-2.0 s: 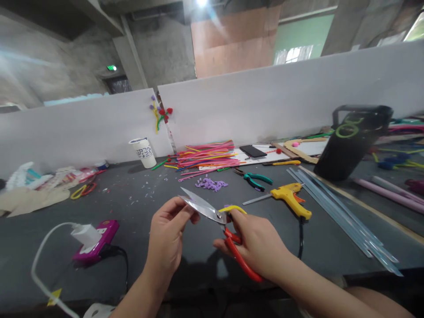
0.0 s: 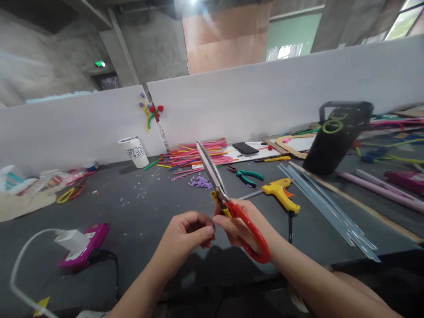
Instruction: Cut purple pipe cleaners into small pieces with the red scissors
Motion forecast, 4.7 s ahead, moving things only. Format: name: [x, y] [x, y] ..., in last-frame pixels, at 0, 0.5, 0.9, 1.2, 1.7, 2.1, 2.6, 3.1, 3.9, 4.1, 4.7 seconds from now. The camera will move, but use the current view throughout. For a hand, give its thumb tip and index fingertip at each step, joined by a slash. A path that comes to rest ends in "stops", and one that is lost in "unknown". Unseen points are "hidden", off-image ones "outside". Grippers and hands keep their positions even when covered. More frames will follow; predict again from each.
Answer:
red-handled scissors: [228, 202] [229, 202] [227, 205] [223, 208] [213, 220] [211, 221] stops
short purple pipe cleaner piece: [214, 226] [216, 222] [215, 225] [203, 213] [178, 202] stops
left hand: [214, 230]/[212, 232] [215, 228]/[213, 236] [215, 227]/[215, 232] [204, 216]/[204, 218] [178, 205]/[180, 207] stops
right hand: [215, 219]/[218, 222] [218, 219]/[221, 220] [216, 220]/[219, 220] [218, 219]/[220, 221] [205, 234]/[218, 223] [206, 233]/[219, 225] [205, 232]/[219, 227] [204, 235]/[218, 227] [202, 236]/[217, 228] stops

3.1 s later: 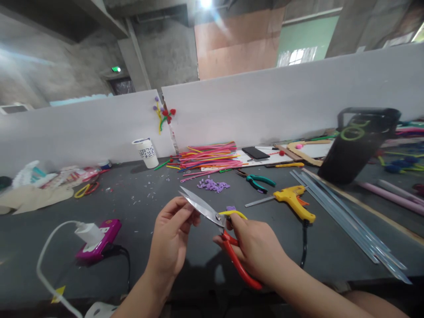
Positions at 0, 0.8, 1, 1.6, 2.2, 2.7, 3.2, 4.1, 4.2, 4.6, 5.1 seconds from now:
red-handled scissors: [223, 226] [222, 227] [222, 227] [222, 227] [222, 226] [242, 201] [238, 209] [241, 203] [238, 205] [238, 206] [257, 190]
short purple pipe cleaner piece: [189, 203] [189, 203] [189, 203] [189, 203] [189, 203] [222, 220] [226, 225] [223, 222] [224, 224] [226, 221] [230, 212]
left hand: [192, 205]/[193, 206] [192, 205]/[193, 208] [192, 205]/[193, 208] [192, 205]/[193, 208] [191, 205]/[192, 205] [221, 223]/[221, 229] [225, 227]/[229, 234] [223, 230]/[223, 233] [223, 231]/[224, 235] [225, 223]/[226, 223] [230, 213]/[232, 218]
right hand: [215, 237]/[229, 231] [214, 238]/[228, 232] [213, 240]/[229, 233] [212, 240]/[229, 234] [214, 238]/[229, 235] [226, 219]/[229, 223] [227, 224]/[229, 226] [229, 216]/[229, 219] [228, 219]/[230, 222] [229, 219]/[232, 221] [245, 197]/[253, 203]

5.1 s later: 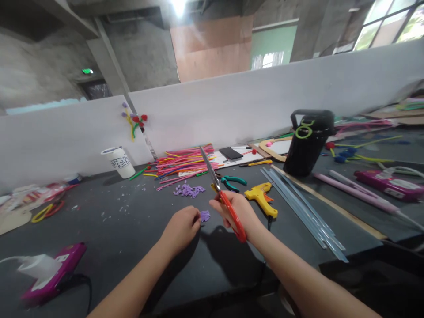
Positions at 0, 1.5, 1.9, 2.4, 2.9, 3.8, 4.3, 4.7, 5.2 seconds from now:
red-handled scissors: [221, 194] [228, 194] [221, 195] [206, 213] [207, 214] [204, 216] [204, 221] [196, 238] [193, 239]
short purple pipe cleaner piece: hidden hidden [191, 192] [194, 227] [195, 227] [194, 230] [171, 217] [147, 223] [147, 224]
left hand: [200, 220]/[203, 224] [207, 190]/[206, 184] [190, 192]/[192, 190] [194, 225]/[191, 223] [193, 232]/[195, 239] [192, 233]/[193, 235] [172, 219]/[172, 220] [149, 223]/[149, 221] [149, 224]/[147, 220]
right hand: [210, 203]/[218, 208] [216, 200]/[223, 206] [212, 205]/[217, 210] [195, 226]/[197, 227] [196, 228]/[198, 229] [196, 228]/[199, 230] [192, 237]/[203, 228] [186, 258]/[201, 239] [188, 252]/[202, 241]

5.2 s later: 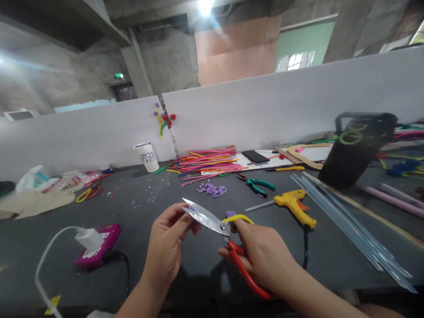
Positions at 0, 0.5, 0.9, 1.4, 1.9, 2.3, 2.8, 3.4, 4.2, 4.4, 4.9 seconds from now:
red-handled scissors: [227, 235] [227, 235] [226, 235] [232, 224] [241, 218] [239, 217] [238, 220] [225, 233] stops
short purple pipe cleaner piece: [190, 212] [190, 212] [188, 212] [204, 215] [231, 238] [231, 234] [215, 218] [189, 207] [189, 207] stops
left hand: [192, 213]/[190, 209] [192, 214]/[192, 212] [191, 211]/[191, 212] [205, 217]/[204, 219] [229, 231]/[234, 240] [230, 241]/[231, 237] [216, 219]/[216, 222] [192, 208]/[194, 208] [191, 209]/[193, 206] [191, 208]/[192, 205] [188, 209]/[189, 208]
right hand: [223, 247]/[235, 238] [221, 247]/[236, 240] [220, 247]/[234, 241] [225, 235]/[234, 241] [232, 233]/[234, 235] [236, 232]/[235, 233] [227, 234]/[237, 231] [219, 244]/[231, 237] [219, 243]/[231, 239] [219, 241]/[232, 239] [217, 245]/[232, 242]

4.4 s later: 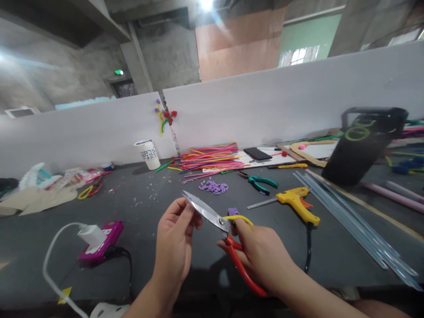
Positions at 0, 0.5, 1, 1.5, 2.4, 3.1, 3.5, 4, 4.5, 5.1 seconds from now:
red-handled scissors: [227, 230] [226, 231] [227, 231] [233, 228] [242, 215] [239, 214] [232, 233] [230, 235] stops
short purple pipe cleaner piece: [191, 204] [188, 206] [188, 204] [197, 203] [234, 236] [218, 216] [197, 206] [195, 207] stops
left hand: [193, 205]/[194, 202] [190, 206]/[191, 205] [192, 206]/[193, 203] [197, 206]/[198, 207] [234, 241]/[234, 242] [217, 219]/[216, 222] [200, 208]/[200, 212] [199, 208]/[200, 209] stops
right hand: [222, 238]/[234, 236] [219, 242]/[234, 239] [220, 243]/[235, 240] [226, 236]/[238, 241] [241, 234]/[240, 233] [228, 233]/[238, 231] [221, 248]/[233, 237] stops

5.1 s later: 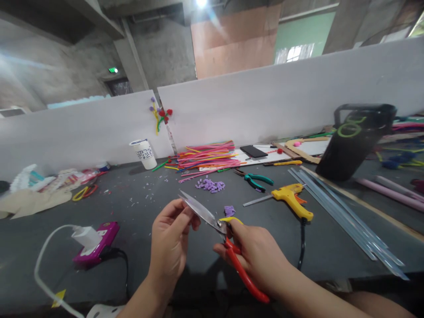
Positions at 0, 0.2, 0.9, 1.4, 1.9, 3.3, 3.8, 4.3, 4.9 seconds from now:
red-handled scissors: [225, 234] [224, 234] [243, 206] [234, 215] [234, 213] [223, 226] [222, 226] [222, 226] [241, 201]
short purple pipe cleaner piece: [187, 206] [187, 206] [226, 232] [230, 231] [229, 227] [187, 205] [186, 204] [186, 203] [225, 227]
left hand: [191, 207]/[192, 207] [191, 208]/[191, 206] [225, 232]/[223, 236] [225, 233]/[228, 233] [223, 234]/[225, 238] [190, 206]/[191, 206] [189, 206]/[189, 205] [188, 205]/[189, 203] [226, 228]/[225, 233]
right hand: [214, 245]/[228, 241] [215, 245]/[230, 244] [228, 222]/[231, 227] [237, 232]/[237, 233] [235, 230]/[235, 229] [215, 240]/[228, 230] [216, 236]/[230, 232] [217, 236]/[231, 233] [227, 216]/[229, 222]

